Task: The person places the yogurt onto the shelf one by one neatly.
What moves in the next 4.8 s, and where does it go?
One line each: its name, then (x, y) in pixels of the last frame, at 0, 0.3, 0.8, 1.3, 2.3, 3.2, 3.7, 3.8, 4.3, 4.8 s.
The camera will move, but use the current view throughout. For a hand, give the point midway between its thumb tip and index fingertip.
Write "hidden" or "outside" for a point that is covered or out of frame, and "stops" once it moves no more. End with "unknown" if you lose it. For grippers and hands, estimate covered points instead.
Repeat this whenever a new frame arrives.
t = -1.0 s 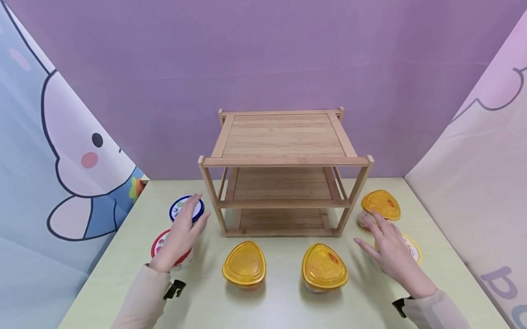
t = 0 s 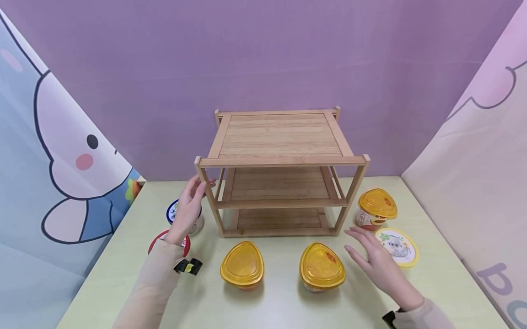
peach yogurt cup with orange domed lid: (322, 268) (322, 268) (322, 268) (320, 267) (319, 261) (320, 261) (320, 260) (319, 259) (317, 247) (315, 226)
right hand: (346, 241) (338, 248) (324, 261) (315, 272) (315, 262) (317, 266) (317, 264) (317, 263) (315, 250) (313, 226)

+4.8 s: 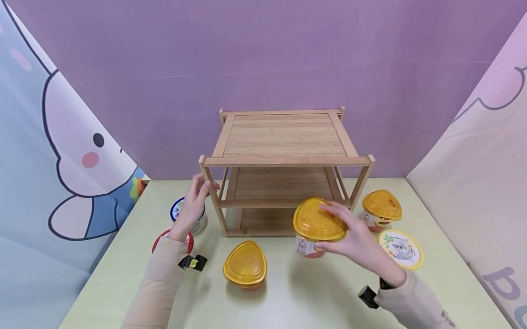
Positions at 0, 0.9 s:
peach yogurt cup with orange domed lid: (318, 227) (290, 184)
right hand: (317, 227) (290, 180)

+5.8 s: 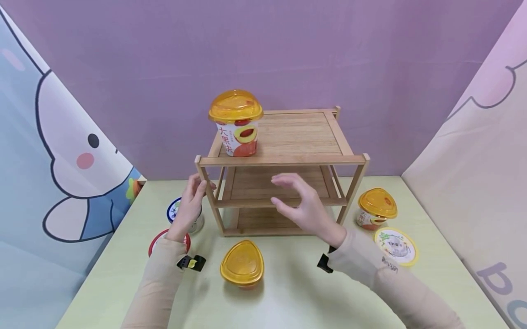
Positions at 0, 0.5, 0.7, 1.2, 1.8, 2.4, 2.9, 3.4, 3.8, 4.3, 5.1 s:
peach yogurt cup with orange domed lid: (242, 264) (242, 264) (242, 264) (242, 264) (242, 264) (242, 263) (242, 263) (242, 263) (241, 262) (246, 258) (267, 238)
right hand: (272, 192) (264, 226) (262, 237) (258, 257) (245, 272) (244, 270) (244, 270) (245, 270) (244, 270) (248, 266) (272, 242)

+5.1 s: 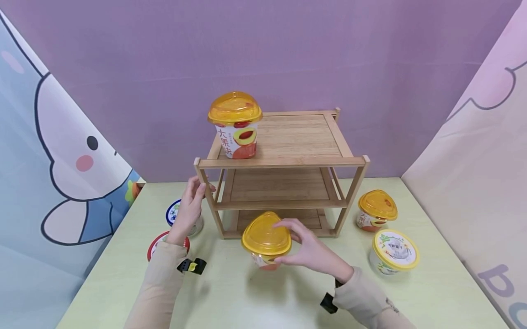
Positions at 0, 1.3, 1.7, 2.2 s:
peach yogurt cup with orange domed lid: (267, 240) (298, 186) (306, 157) (313, 129)
right hand: (272, 244) (308, 181) (318, 149) (326, 117)

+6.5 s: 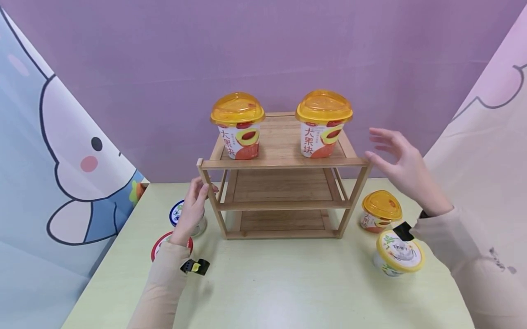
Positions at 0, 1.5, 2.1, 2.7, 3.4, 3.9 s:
right hand: (366, 142) (389, 234) (388, 251) (388, 255) (384, 252) (389, 252)

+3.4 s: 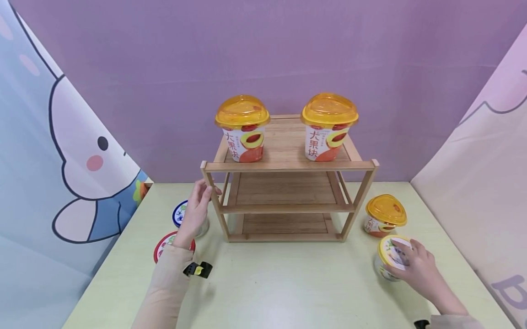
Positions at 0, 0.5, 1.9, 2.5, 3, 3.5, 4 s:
round white yogurt tub with yellow rim: (396, 259) (396, 258) (395, 255) (379, 243) (359, 234) (333, 224) (309, 217)
right hand: (389, 257) (394, 257) (395, 255) (377, 244) (358, 234) (332, 225) (308, 217)

